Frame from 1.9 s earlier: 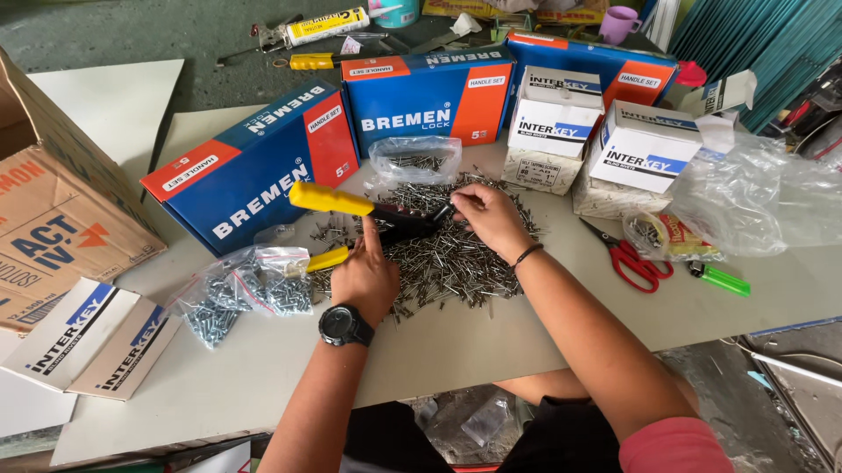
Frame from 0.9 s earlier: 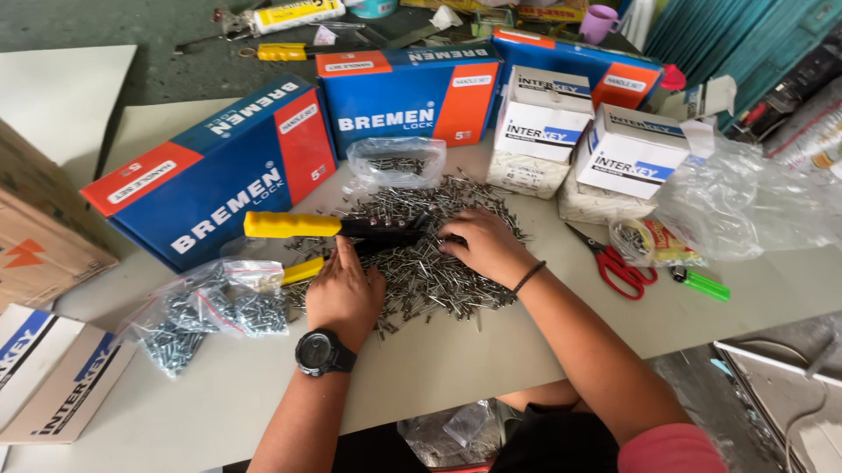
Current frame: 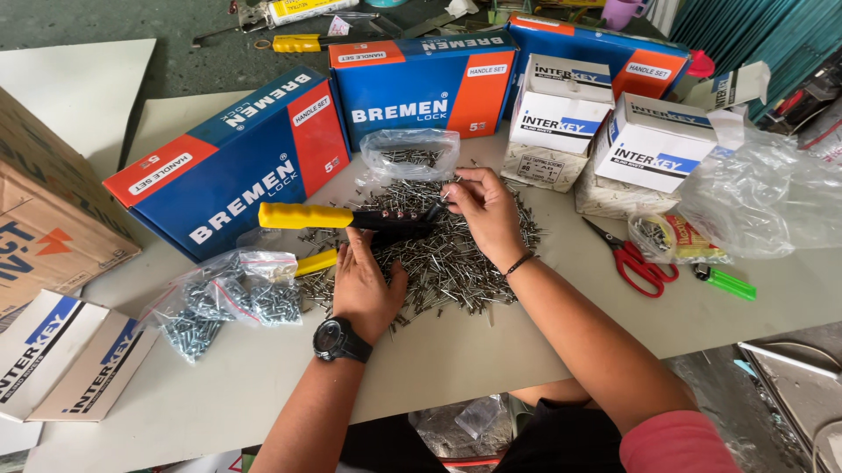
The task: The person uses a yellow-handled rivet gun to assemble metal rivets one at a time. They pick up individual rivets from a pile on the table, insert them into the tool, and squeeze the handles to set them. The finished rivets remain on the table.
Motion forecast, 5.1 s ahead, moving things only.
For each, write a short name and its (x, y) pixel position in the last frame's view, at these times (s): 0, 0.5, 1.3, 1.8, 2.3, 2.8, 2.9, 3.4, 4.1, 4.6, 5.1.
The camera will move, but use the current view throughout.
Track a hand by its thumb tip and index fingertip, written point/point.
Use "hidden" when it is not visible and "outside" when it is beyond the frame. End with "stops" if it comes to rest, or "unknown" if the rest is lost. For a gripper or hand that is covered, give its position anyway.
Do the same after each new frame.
yellow-handled rivet gun: (362, 222) (360, 224) (381, 216) (370, 219) (382, 216) (359, 220) (358, 219) (359, 221) (358, 222) (357, 224) (377, 213)
metal blind rivet: (446, 196) (448, 196) (456, 202) (447, 204) (524, 139) hidden hidden hidden hidden hidden hidden
metal blind rivet: hidden hidden hidden hidden hidden hidden hidden (479, 174) (449, 190) (446, 195) (449, 205)
left hand: (397, 267)/(349, 225) (398, 268)/(346, 222) (399, 269)/(361, 216) (401, 267)/(359, 219) (406, 263)/(364, 214) (401, 265)/(348, 222) (400, 266)/(348, 223) (401, 267)/(347, 224) (401, 267)/(347, 224) (403, 268)/(347, 225) (413, 261)/(362, 213)
right hand: (453, 187)/(457, 175) (453, 193)/(456, 180) (485, 207)/(462, 195) (456, 204)/(452, 197) (530, 147)/(528, 139) (460, 219)/(464, 201) (463, 236)/(464, 221) (487, 187)/(486, 165) (456, 190)/(456, 179) (477, 200)/(460, 174) (480, 202)/(456, 192)

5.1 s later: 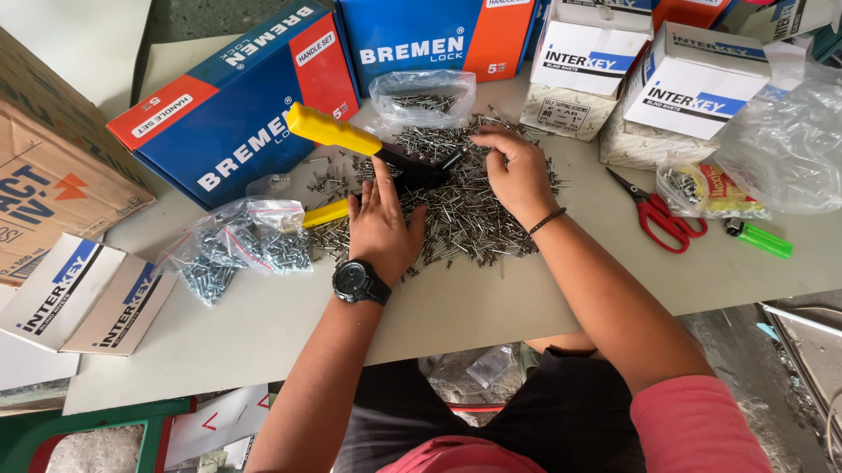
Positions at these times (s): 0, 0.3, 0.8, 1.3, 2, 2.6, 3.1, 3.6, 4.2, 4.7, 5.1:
yellow-handled rivet gun: (387, 159) (379, 161) (384, 159) (370, 166) (365, 166) (365, 170) (365, 170) (366, 170) (386, 158) (367, 171) (386, 164)
metal blind rivet: (463, 150) (462, 148) (460, 150) (496, 27) hidden hidden hidden hidden hidden hidden hidden
metal blind rivet: hidden hidden hidden hidden hidden (478, 108) (461, 134) (459, 139) (464, 149) (457, 143) (469, 146)
left hand: (425, 210)/(371, 158) (423, 211)/(367, 164) (423, 213)/(372, 160) (428, 212)/(367, 168) (425, 214)/(357, 167) (420, 214)/(350, 169) (426, 216)/(358, 171) (424, 215)/(355, 173) (433, 214)/(372, 158) (427, 211)/(360, 169) (441, 224)/(377, 160)
right hand: (497, 148)/(471, 137) (483, 152)/(467, 140) (470, 140)/(468, 138) (499, 37)/(502, 26) (483, 167)/(475, 165) (487, 114)/(478, 103) (471, 125)/(466, 120) (497, 131)/(512, 89) (496, 145)/(474, 144) (480, 145)/(464, 128) (484, 132)/(479, 133)

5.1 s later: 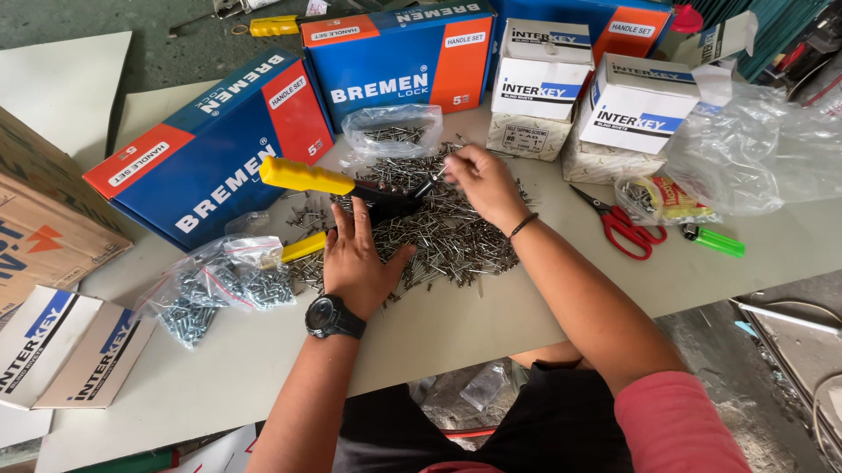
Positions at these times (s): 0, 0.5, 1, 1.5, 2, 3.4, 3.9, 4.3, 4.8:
yellow-handled rivet gun: (360, 196) (339, 204) (338, 202) (339, 202) (340, 202) (341, 203) (360, 191) (337, 205) (341, 202)
metal blind rivet: (439, 173) (434, 72) hidden hidden hidden hidden hidden hidden hidden
metal blind rivet: hidden hidden hidden (455, 160) (438, 149) (427, 168) (435, 180) (420, 175) (423, 172)
left hand: (417, 249)/(352, 193) (412, 248)/(340, 204) (400, 236)/(325, 206) (399, 240)/(325, 205) (398, 242)/(327, 205) (396, 241)/(328, 204) (398, 241)/(341, 185) (398, 244)/(329, 206) (398, 244)/(333, 204)
right hand: (452, 160)/(448, 161) (439, 81)/(447, 68) (436, 201)/(436, 198) (471, 152)/(463, 148) (452, 142)/(444, 134) (458, 170)/(429, 160) (466, 172)/(445, 150) (431, 177)/(428, 174) (431, 156)/(428, 151)

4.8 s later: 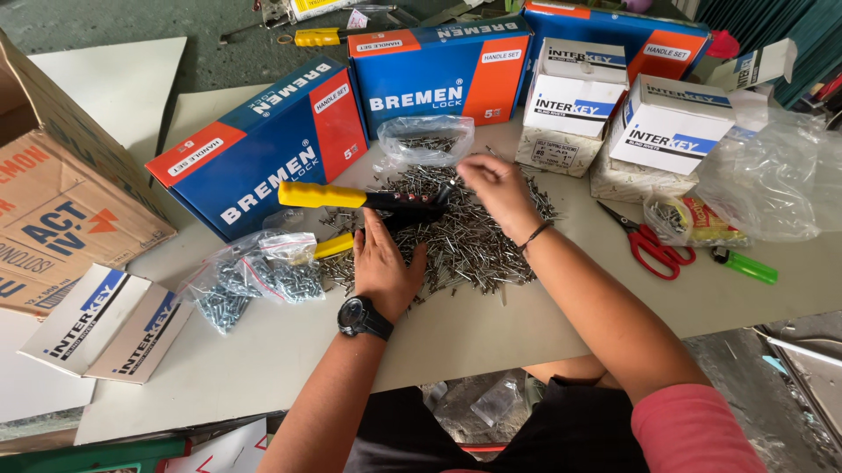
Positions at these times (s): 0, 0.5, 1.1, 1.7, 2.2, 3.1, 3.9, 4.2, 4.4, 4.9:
yellow-handled rivet gun: (374, 204) (393, 197) (369, 204) (372, 204) (373, 203) (373, 204) (394, 197) (373, 204) (375, 207) (395, 197)
metal blind rivet: (454, 180) (461, 190) (516, 67) hidden hidden hidden hidden hidden hidden hidden
metal blind rivet: hidden hidden hidden hidden (485, 178) (457, 174) (466, 186) (459, 178) (458, 181) (464, 189)
left hand: (425, 247)/(365, 205) (424, 247)/(379, 193) (426, 249)/(368, 204) (428, 245)/(366, 206) (429, 241)/(365, 206) (427, 245)/(365, 205) (436, 249)/(379, 194) (442, 249)/(374, 201) (436, 247)/(369, 206) (431, 248)/(381, 194)
right hand: (463, 164)/(460, 160) (460, 181)/(459, 181) (523, 78)/(529, 78) (477, 215)/(476, 206) (488, 184)/(486, 167) (463, 177)/(463, 167) (495, 178)/(472, 177) (488, 188)/(468, 174) (469, 186)/(461, 175) (469, 183)/(466, 181)

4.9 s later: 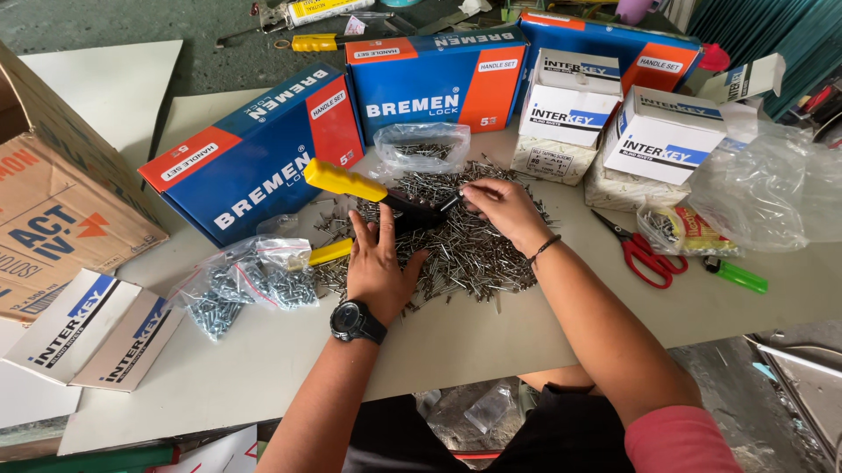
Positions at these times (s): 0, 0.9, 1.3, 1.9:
yellow-handled rivet gun: (391, 204) (391, 204) (367, 212) (367, 210)
metal blind rivet: (460, 196) (497, 151) hidden hidden
left hand: (427, 255)/(377, 201) (428, 254)/(376, 201) (430, 255)/(367, 213) (426, 245)/(366, 216)
right hand: (465, 190)/(462, 188) (508, 144)/(506, 146) (464, 145)/(473, 120) (472, 209)/(464, 205)

